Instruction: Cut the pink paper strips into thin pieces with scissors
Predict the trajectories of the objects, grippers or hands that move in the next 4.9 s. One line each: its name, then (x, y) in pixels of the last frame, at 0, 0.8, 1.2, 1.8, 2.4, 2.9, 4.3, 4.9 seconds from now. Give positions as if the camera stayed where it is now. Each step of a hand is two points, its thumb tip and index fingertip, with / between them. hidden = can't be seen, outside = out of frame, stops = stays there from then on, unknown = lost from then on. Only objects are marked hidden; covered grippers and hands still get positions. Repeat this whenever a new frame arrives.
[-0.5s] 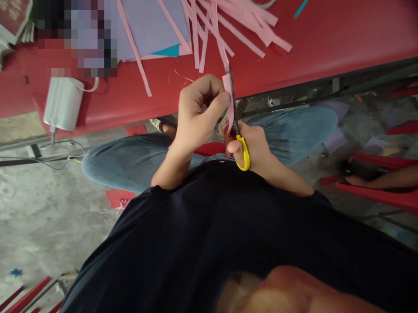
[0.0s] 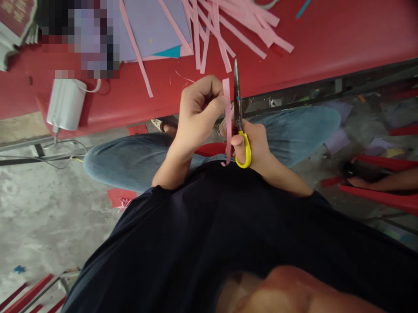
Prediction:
scissors with yellow and red handles: (239, 120) (235, 96) (229, 99) (237, 107) (226, 122) hidden (226, 125) (228, 123)
narrow pink paper strip: (229, 120) (190, 73) (174, 54) (190, 37) stops
left hand: (230, 93)/(215, 107) (154, 10)/(156, 18) outside (231, 102)/(233, 101) (223, 105)/(213, 117) (203, 101)/(205, 111) (182, 106)/(189, 119) (201, 126)/(202, 129)
right hand: (229, 141)/(227, 138) (217, 117)/(218, 105) (231, 96)/(214, 112) (266, 92)/(224, 132) unknown

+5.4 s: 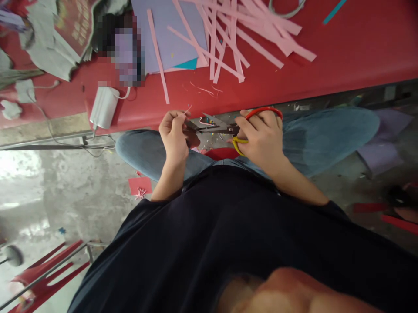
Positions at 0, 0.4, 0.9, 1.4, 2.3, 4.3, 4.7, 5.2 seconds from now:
scissors with yellow and red handles: (233, 130) (234, 132) (233, 135) (233, 135) (236, 134) (298, 100) (297, 100) (300, 96)
narrow pink paper strip: (205, 52) (205, 52) (205, 52) (205, 52) (205, 52) (214, 71) (215, 82) (169, 90)
left hand: (183, 111)/(186, 121) (193, 128)/(196, 125) (211, 127)/(204, 134) (217, 137)/(211, 126) (219, 134)/(218, 134) (242, 108)/(245, 99) (237, 111)/(240, 115) (140, 27)/(142, 27)
right hand: (233, 137)/(235, 120) (231, 140)/(235, 120) (237, 140)/(233, 125) (239, 139)/(235, 125) (239, 139)/(237, 123) (276, 106)/(299, 92) (277, 103)/(298, 89) (279, 102)/(300, 89)

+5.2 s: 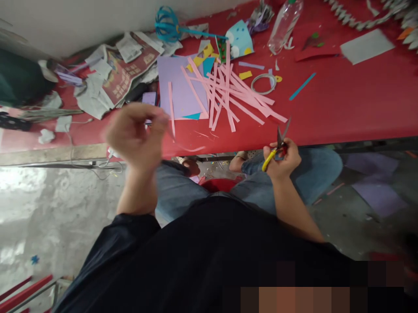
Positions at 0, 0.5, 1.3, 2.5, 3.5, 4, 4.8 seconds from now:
scissors with yellow and red handles: (280, 146) (277, 148) (281, 152) (278, 149) (270, 149) (229, 123) (244, 108)
narrow pink paper strip: (176, 142) (162, 109) (167, 114) stops
wider pink paper strip: (194, 91) (194, 91) (194, 91) (194, 92) (168, 98) (201, 130) (231, 136)
left hand: (163, 117)/(164, 115) (176, 77)/(163, 84) (217, 158)/(203, 130) (205, 124)/(207, 112) (152, 88)/(149, 100) (199, 113)/(186, 125) (200, 147)/(201, 110)
right hand: (264, 149)/(279, 140) (262, 150)/(278, 141) (265, 152)/(281, 143) (263, 151)/(278, 144) (253, 155)/(266, 140) (200, 144)/(217, 124) (224, 120)/(235, 114)

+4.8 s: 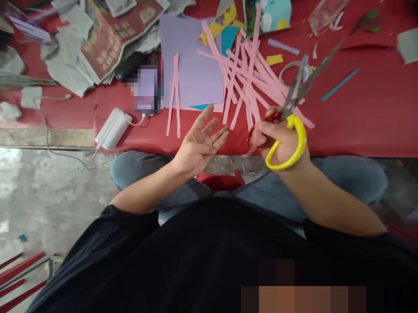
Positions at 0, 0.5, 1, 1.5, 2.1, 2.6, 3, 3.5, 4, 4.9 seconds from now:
scissors with yellow and red handles: (287, 111) (260, 132) (258, 140) (256, 148) (238, 157) (236, 163) (234, 166) (232, 169) (232, 168) (236, 164)
wider pink paper strip: (255, 141) (243, 153) (232, 176) (232, 169) (219, 148) (220, 149) (218, 146) (215, 148) (215, 146) (218, 156)
left hand: (213, 149)/(221, 103) (229, 139)/(233, 132) (231, 140)/(221, 148) (231, 138)/(221, 149) (221, 129)/(209, 143) (219, 135)/(208, 141) (214, 134)/(206, 139) (219, 131)/(207, 143) (213, 132)/(207, 146) (225, 139)/(213, 151)
right hand: (256, 124)/(268, 116) (241, 145)/(244, 136) (237, 148)/(242, 144) (227, 159)/(239, 147) (228, 178)/(228, 163) (226, 190)/(228, 166) (225, 189)/(227, 170) (222, 192)/(229, 176) (221, 189)/(231, 175) (225, 194)/(229, 167)

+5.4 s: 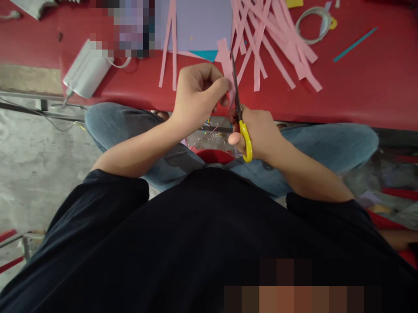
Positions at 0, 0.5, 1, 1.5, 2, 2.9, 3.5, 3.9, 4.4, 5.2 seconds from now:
scissors with yellow and red handles: (239, 114) (240, 113) (240, 113) (240, 113) (242, 110) (244, 117) (243, 118) (243, 117) (242, 115) (279, 82)
wider pink paper strip: (231, 90) (231, 93) (231, 94) (232, 94) (230, 94) (237, 101) (237, 105) (236, 104) (236, 104) (231, 94)
left hand: (226, 83)/(218, 94) (234, 82)/(217, 96) (228, 89)/(220, 100) (229, 84)/(215, 100) (232, 79)/(213, 98) (241, 101)/(225, 114) (239, 102)/(224, 115) (238, 102)/(224, 115) (236, 104)/(225, 116) (230, 87)/(219, 98)
right hand: (218, 133)/(229, 123) (225, 130)/(229, 124) (224, 126)/(233, 123) (223, 125)/(235, 125) (226, 124)/(234, 127) (235, 139)/(228, 123) (233, 136)/(227, 121) (231, 137)/(227, 120) (228, 140)/(232, 127) (231, 115)/(250, 98)

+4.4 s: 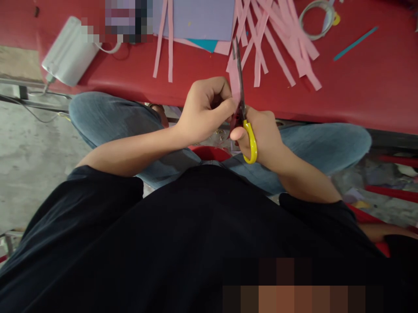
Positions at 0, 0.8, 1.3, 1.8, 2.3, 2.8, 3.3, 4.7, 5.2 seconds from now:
scissors with yellow and red handles: (243, 111) (284, 76) (254, 94) (256, 95) (261, 120) (253, 130) (265, 95) (241, 117) (242, 117)
wider pink paper strip: (236, 98) (233, 88) (213, 66) (207, 60) (209, 38) (206, 129) (228, 63) (230, 67) (233, 71)
left hand: (237, 98)/(225, 111) (232, 80)/(219, 92) (196, 11)/(182, 33) outside/(169, 9) (246, 91)/(230, 118) (247, 121)/(227, 125) (234, 60)/(213, 82) (232, 73)/(219, 89) (234, 76)/(217, 92)
right hand: (227, 137)/(231, 123) (232, 110)/(251, 92) (219, 124)/(230, 108) (221, 123)/(231, 110) (241, 115)/(239, 101) (245, 109)/(246, 104) (254, 132)/(243, 98) (231, 144)/(229, 128) (231, 140)/(230, 127)

